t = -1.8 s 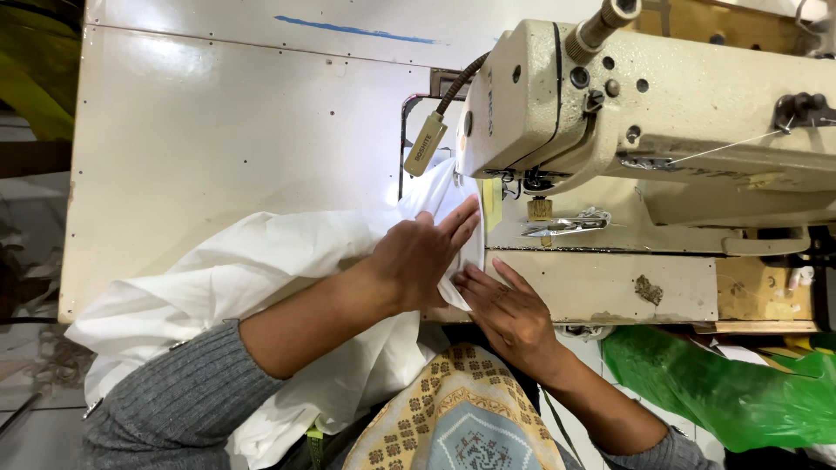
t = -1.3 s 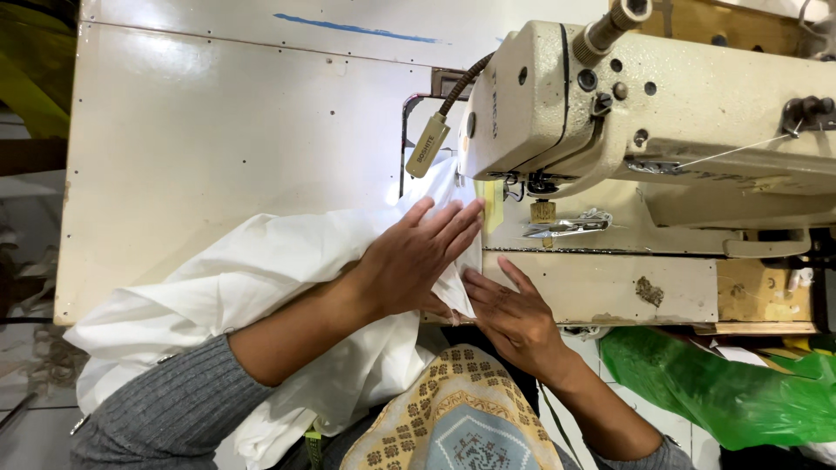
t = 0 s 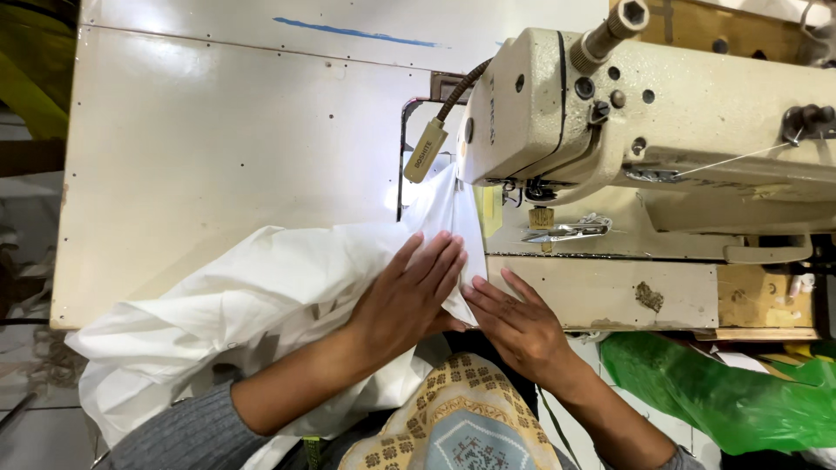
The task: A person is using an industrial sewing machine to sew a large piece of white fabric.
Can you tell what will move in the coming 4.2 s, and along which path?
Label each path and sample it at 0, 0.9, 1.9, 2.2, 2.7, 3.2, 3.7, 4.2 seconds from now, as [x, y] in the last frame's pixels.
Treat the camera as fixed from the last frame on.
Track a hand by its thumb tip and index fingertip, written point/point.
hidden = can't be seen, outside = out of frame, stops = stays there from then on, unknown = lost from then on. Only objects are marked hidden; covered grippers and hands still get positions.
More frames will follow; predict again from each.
large white fabric: [294, 300] [293, 291] [288, 266] [288, 261] [303, 298] [292, 280] [291, 274] [290, 268]
left hand: [471, 331]/[464, 256] [458, 325]/[462, 258] [459, 261]/[456, 207] [448, 227]/[443, 200] [460, 289]/[465, 285] [449, 240]/[450, 231] [459, 247]/[465, 243] [454, 254]/[458, 247]
right hand: [474, 320]/[460, 309] [470, 309]/[454, 294] [467, 256]/[455, 240] [462, 250]/[450, 233] [464, 266]/[455, 247] [476, 252]/[459, 240] [485, 263]/[467, 250] [489, 265]/[466, 250]

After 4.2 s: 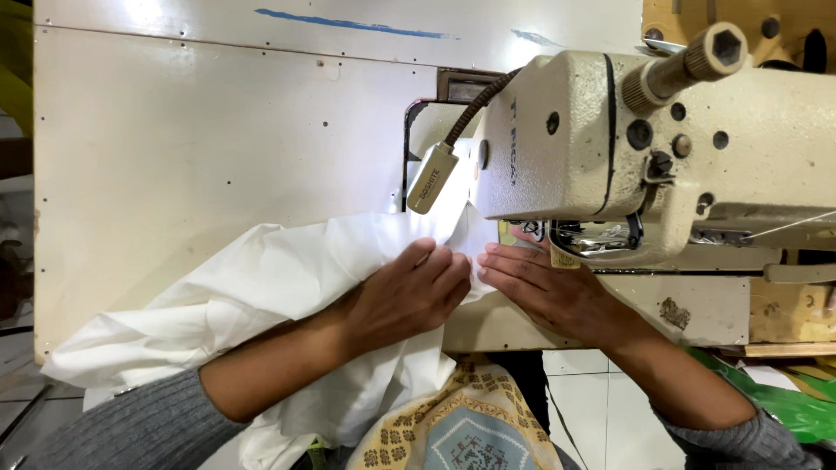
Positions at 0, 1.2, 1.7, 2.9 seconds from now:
large white fabric: [285, 298] [285, 294] [298, 274] [299, 265]
left hand: [464, 277]/[468, 267] [459, 280]/[474, 260] [451, 244]/[460, 232] [455, 223]/[460, 222]
right hand: [503, 291]/[477, 273] [500, 290]/[475, 272] [498, 266]/[471, 250] [500, 248]/[491, 237]

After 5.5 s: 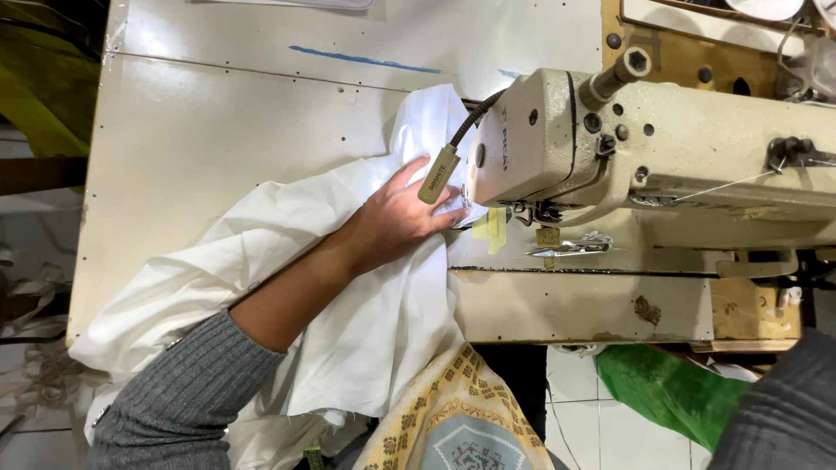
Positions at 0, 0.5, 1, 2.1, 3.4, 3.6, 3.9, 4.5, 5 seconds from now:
large white fabric: [307, 261] [251, 300] [251, 327] [267, 334] [258, 335] stops
metal thread snips: [572, 247] [572, 247] [572, 247] [447, 276] [425, 283] [437, 283] [433, 280] [425, 293] [457, 281]
left hand: [447, 218]/[459, 213] [376, 262]/[386, 253] [367, 298]/[386, 281] [402, 258]/[399, 253] [385, 248]/[384, 257] [385, 249]/[384, 258] [385, 249]/[385, 258] [385, 252]/[385, 257] [367, 255]/[364, 251]

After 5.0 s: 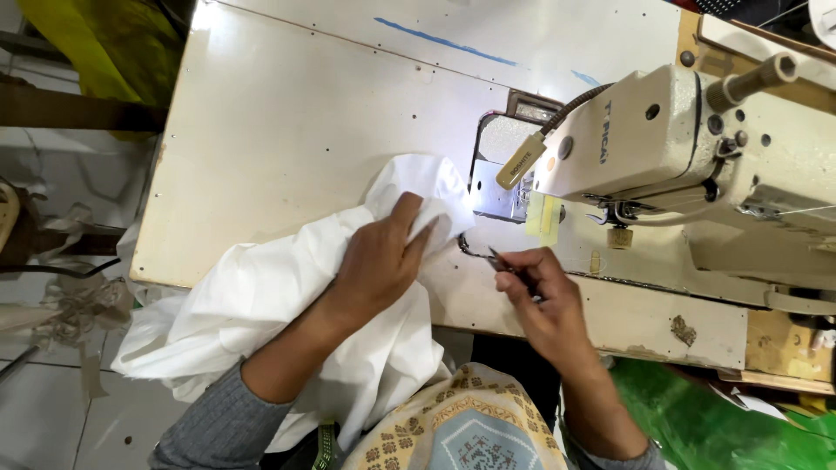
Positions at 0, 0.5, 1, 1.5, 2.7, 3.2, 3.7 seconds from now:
large white fabric: [313, 290] [310, 288] [309, 286] [306, 287] [299, 290] [293, 292] [292, 297]
metal thread snips: [509, 268] [469, 252] [468, 250] [461, 246] [479, 251] [557, 327] [470, 250]
left hand: [430, 227]/[425, 224] [415, 199]/[419, 208] [411, 195]/[415, 207] [413, 197]/[417, 214] [414, 200]/[414, 218] [408, 195]/[394, 222] [416, 224]/[409, 241]
right hand: [501, 277]/[504, 259] [460, 255]/[466, 242] [459, 254]/[465, 240] [453, 252]/[460, 238] [467, 257]/[475, 239] [531, 327]/[525, 337] [467, 249]/[457, 228]

